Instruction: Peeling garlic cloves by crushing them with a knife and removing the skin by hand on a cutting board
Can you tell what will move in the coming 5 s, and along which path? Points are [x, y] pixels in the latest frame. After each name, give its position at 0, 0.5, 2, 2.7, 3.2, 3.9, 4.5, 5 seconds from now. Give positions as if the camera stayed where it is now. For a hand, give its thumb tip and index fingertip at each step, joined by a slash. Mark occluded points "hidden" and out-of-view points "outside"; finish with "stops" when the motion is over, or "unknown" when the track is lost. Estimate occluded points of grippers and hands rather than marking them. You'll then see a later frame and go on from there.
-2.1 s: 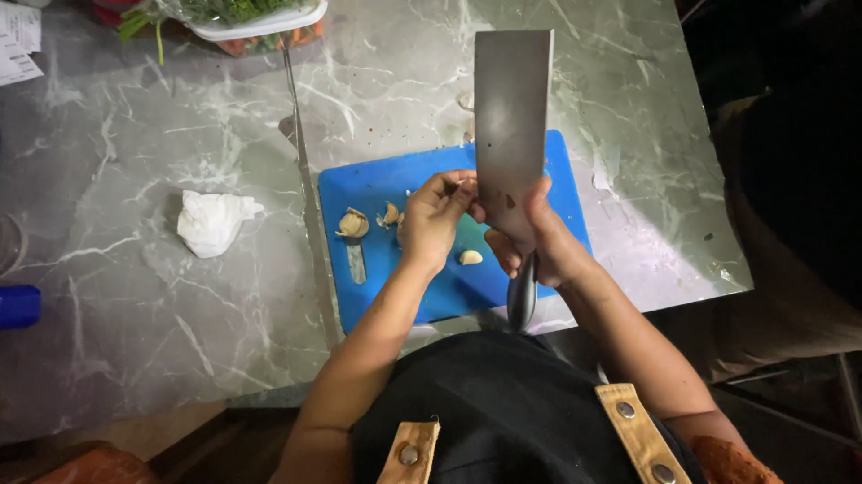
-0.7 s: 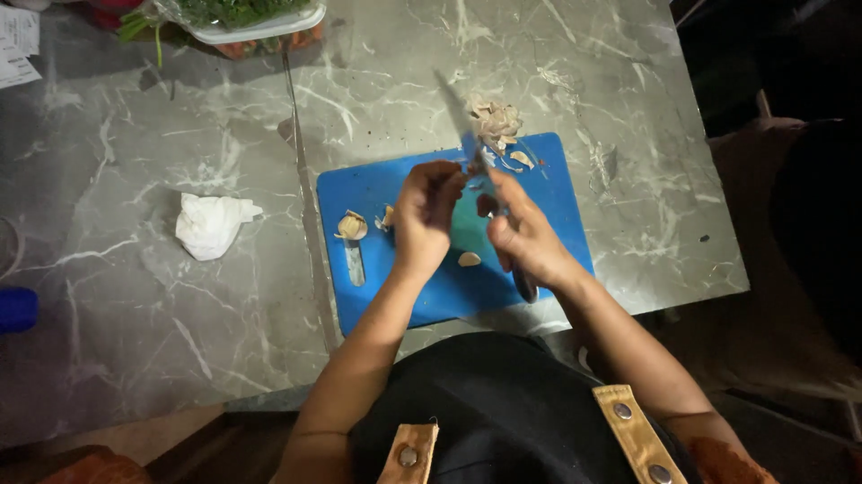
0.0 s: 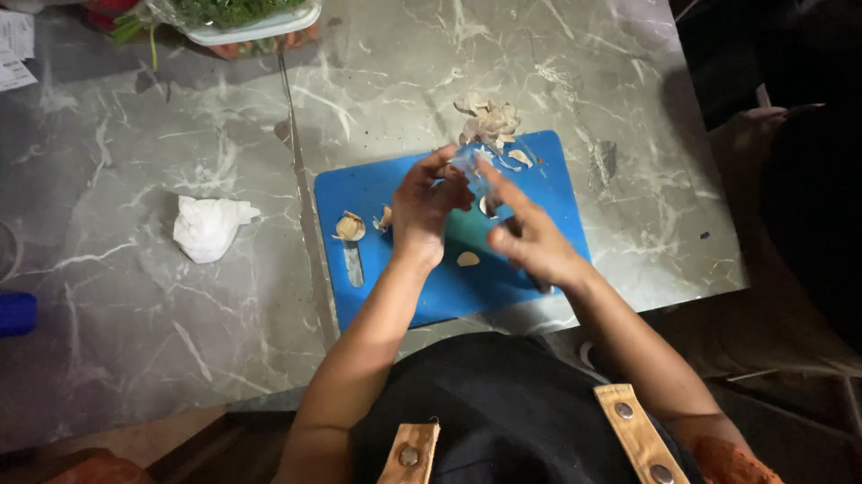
steel cleaver with black handle: [482, 181] [465, 181] [524, 158] [474, 178] [488, 164] [499, 171] [516, 158] [503, 170]
small garlic clove: [450, 171] hidden [448, 170] [460, 164] [472, 161] [463, 168] [458, 171] [467, 168]
left hand: [458, 175]/[452, 154] [476, 175]/[470, 170] [450, 167]/[448, 148] [470, 171]/[462, 156] [469, 173]/[460, 160] [464, 169]/[451, 159] [453, 169]/[453, 157] [454, 167]/[447, 157]
right hand: [492, 234]/[484, 161] [477, 253]/[481, 160] [537, 189]/[494, 195] [488, 228]/[473, 161] [503, 213]/[475, 165] [520, 214]/[483, 205] [525, 189]/[497, 174] [518, 208]/[485, 223]

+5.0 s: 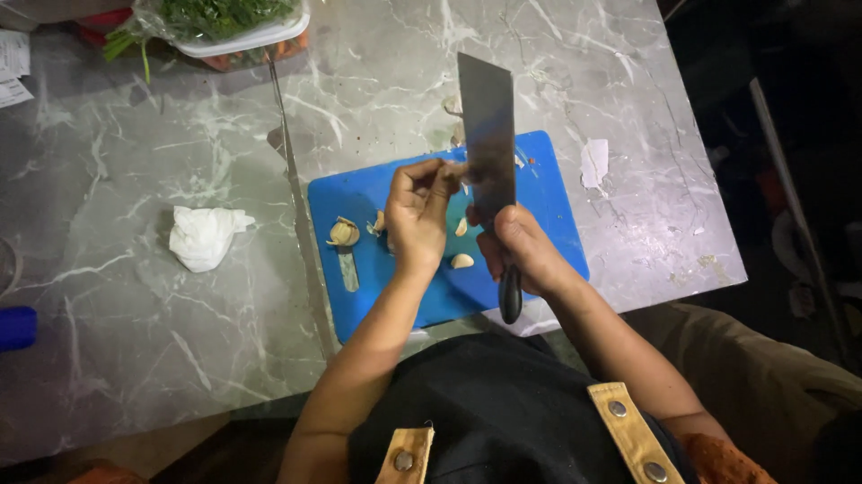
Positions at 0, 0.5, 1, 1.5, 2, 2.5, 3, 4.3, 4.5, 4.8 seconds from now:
steel cleaver with black handle: [492, 172] [500, 156] [521, 175] [489, 187] [451, 216] [471, 178] [505, 146] [434, 207] [482, 151] [484, 166]
small garlic clove: [454, 171] [454, 209] [464, 249] stops
plump garlic clove: hidden hidden hidden [428, 190] [456, 180] [458, 181] [457, 163] [447, 157] stops
left hand: [444, 170]/[436, 160] [450, 203]/[451, 203] [455, 239]/[453, 234] [434, 190]/[426, 184] [448, 197]/[443, 185] [471, 184]/[462, 183] [460, 165]/[459, 153] [433, 153]/[447, 172] [435, 152]/[450, 174] [437, 157]/[448, 145]
right hand: [507, 209]/[477, 225] [508, 161]/[491, 154] [534, 175]/[505, 197] [501, 231]/[489, 177] [460, 285]/[469, 178] [477, 233]/[479, 179] [529, 166]/[476, 176] [452, 271]/[464, 165] [479, 200]/[495, 133] [481, 204]/[498, 140]

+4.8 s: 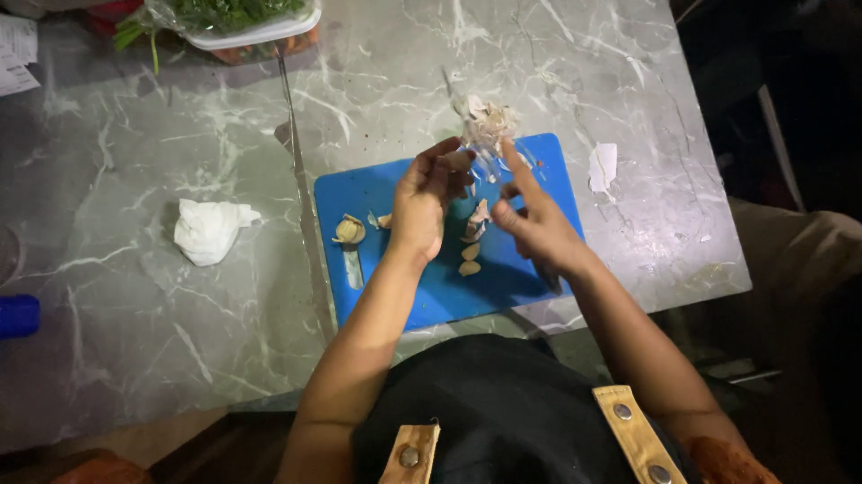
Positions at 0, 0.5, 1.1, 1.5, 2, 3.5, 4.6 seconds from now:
steel cleaver with black handle: [493, 168] [448, 199] [487, 176] [519, 151] [452, 187] [449, 182] [507, 154]
left hand: [445, 157]/[456, 146] [446, 164]/[451, 159] [463, 168]/[463, 157] [457, 170]/[458, 158] [460, 168]/[457, 170] [455, 166]/[448, 161] [464, 177]/[460, 155]
right hand: [489, 206]/[508, 142] [461, 271]/[481, 152] [491, 221]/[486, 154] [531, 167]/[511, 149] [473, 258]/[478, 162] [470, 252]/[476, 163] [533, 172]/[491, 199]

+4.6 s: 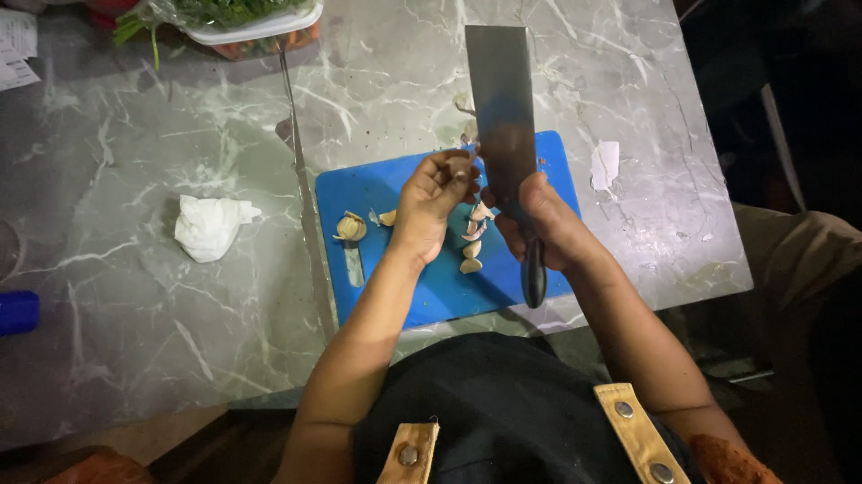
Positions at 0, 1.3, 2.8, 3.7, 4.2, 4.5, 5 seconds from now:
steel cleaver with black handle: [509, 152] [501, 156] [453, 196] [499, 164] [519, 141] [496, 164] [448, 198]
left hand: [465, 175]/[461, 153] [452, 162]/[453, 140] [460, 182]/[451, 147] [460, 167]/[463, 150] [451, 179]/[461, 151] stops
right hand: [535, 170]/[492, 198] [506, 198]/[502, 137] [477, 275]/[481, 164] [522, 226]/[482, 184] [525, 149]/[517, 121] [491, 209]/[494, 141] [461, 269]/[476, 164]

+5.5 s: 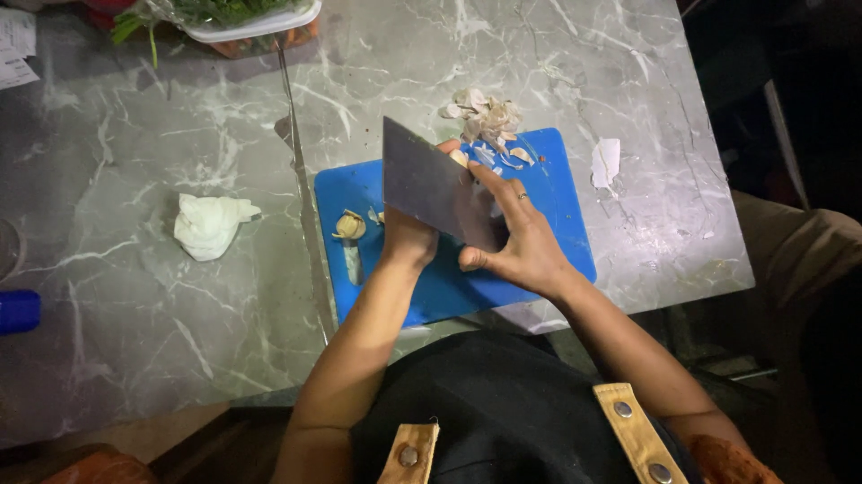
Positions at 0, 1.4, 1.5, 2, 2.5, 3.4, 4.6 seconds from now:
steel cleaver with black handle: [447, 196] [475, 162] [476, 158] [507, 139] [441, 177] [445, 170] [537, 111]
left hand: [457, 175]/[455, 158] [458, 170]/[454, 149] [460, 174]/[457, 152] [445, 165]/[447, 138] [451, 164]/[444, 143] [465, 169]/[447, 164] [453, 169]/[451, 140]
right hand: [456, 263]/[475, 161] [488, 208]/[474, 155] [490, 191]/[474, 149] [513, 156]/[492, 143] [460, 248]/[472, 154] [456, 251]/[476, 145] [542, 127]/[523, 121]

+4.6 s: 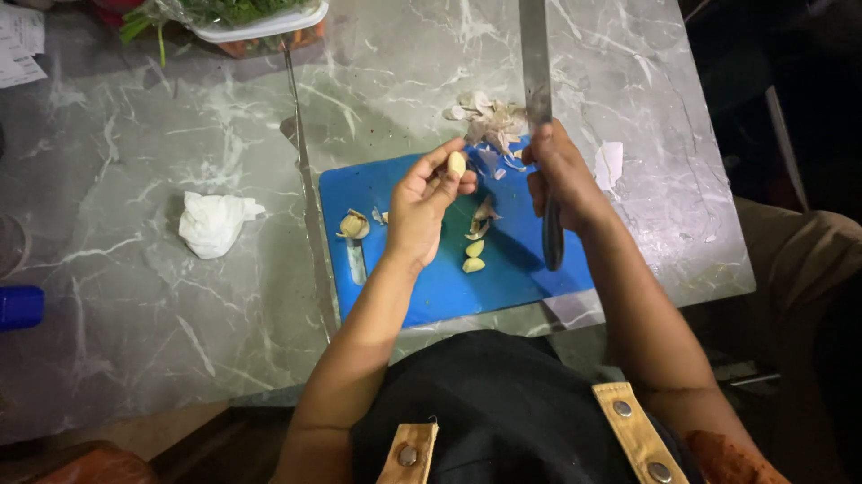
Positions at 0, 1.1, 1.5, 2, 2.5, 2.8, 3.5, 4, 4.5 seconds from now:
steel cleaver with black handle: [540, 114] [452, 181] [469, 147] [509, 142] [459, 174] [477, 158] [487, 169] [514, 148] [457, 179]
left hand: [456, 171]/[455, 143] [469, 175]/[469, 154] [479, 189]/[470, 154] [475, 179]/[471, 146] [474, 179]/[463, 165] [477, 177]/[467, 159] [477, 176]/[462, 158] [461, 172]/[456, 154] [461, 172]/[451, 157]
right hand: [545, 130]/[526, 124] [460, 253]/[479, 147] [481, 211]/[490, 144] [509, 171]/[514, 125] [487, 253]/[483, 152] [497, 233]/[493, 150] [506, 232]/[486, 161] [516, 176]/[502, 146] [489, 255]/[481, 149]

